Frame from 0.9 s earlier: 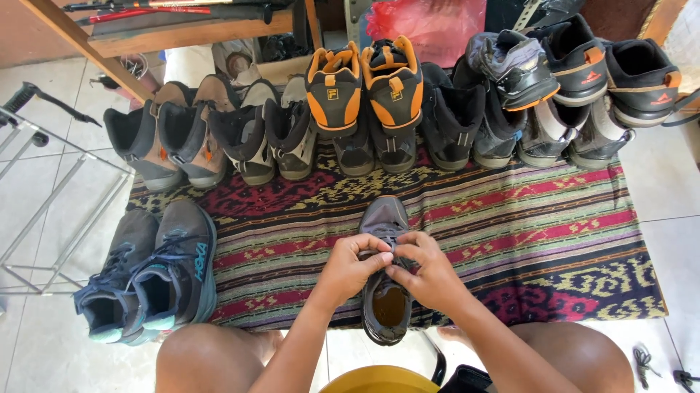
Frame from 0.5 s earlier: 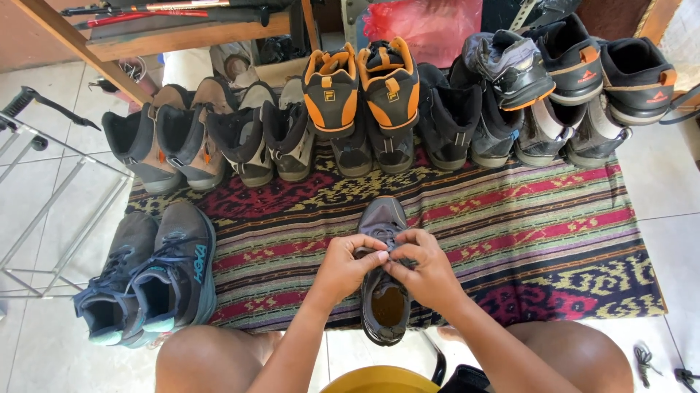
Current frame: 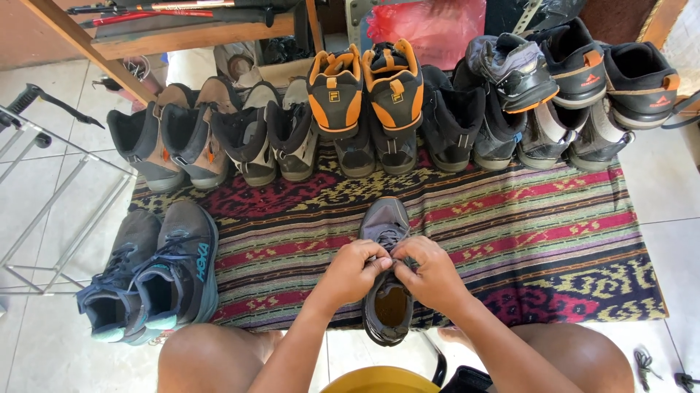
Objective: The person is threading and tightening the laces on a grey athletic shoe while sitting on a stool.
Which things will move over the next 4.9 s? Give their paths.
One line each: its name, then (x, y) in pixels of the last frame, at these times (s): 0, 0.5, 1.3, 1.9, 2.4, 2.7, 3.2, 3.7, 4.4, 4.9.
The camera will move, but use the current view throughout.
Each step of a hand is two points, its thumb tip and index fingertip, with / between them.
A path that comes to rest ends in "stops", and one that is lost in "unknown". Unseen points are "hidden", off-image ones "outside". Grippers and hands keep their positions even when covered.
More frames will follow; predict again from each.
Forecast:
left hand: (390, 260)/(388, 266) (392, 256)/(394, 265) (371, 250)/(363, 265) (370, 232)/(374, 245) (370, 229)/(370, 245) (360, 227)/(361, 241) (386, 305)/(378, 272) (377, 283)/(365, 277) (382, 283)/(379, 258) (386, 264)/(377, 267)
right hand: (395, 262)/(396, 264) (392, 267)/(403, 269) (428, 266)/(421, 257) (417, 236)/(418, 221) (414, 238)/(413, 227) (414, 242)/(410, 232) (393, 290)/(400, 285) (391, 292)/(391, 293) (395, 266)/(400, 265) (401, 263)/(407, 262)

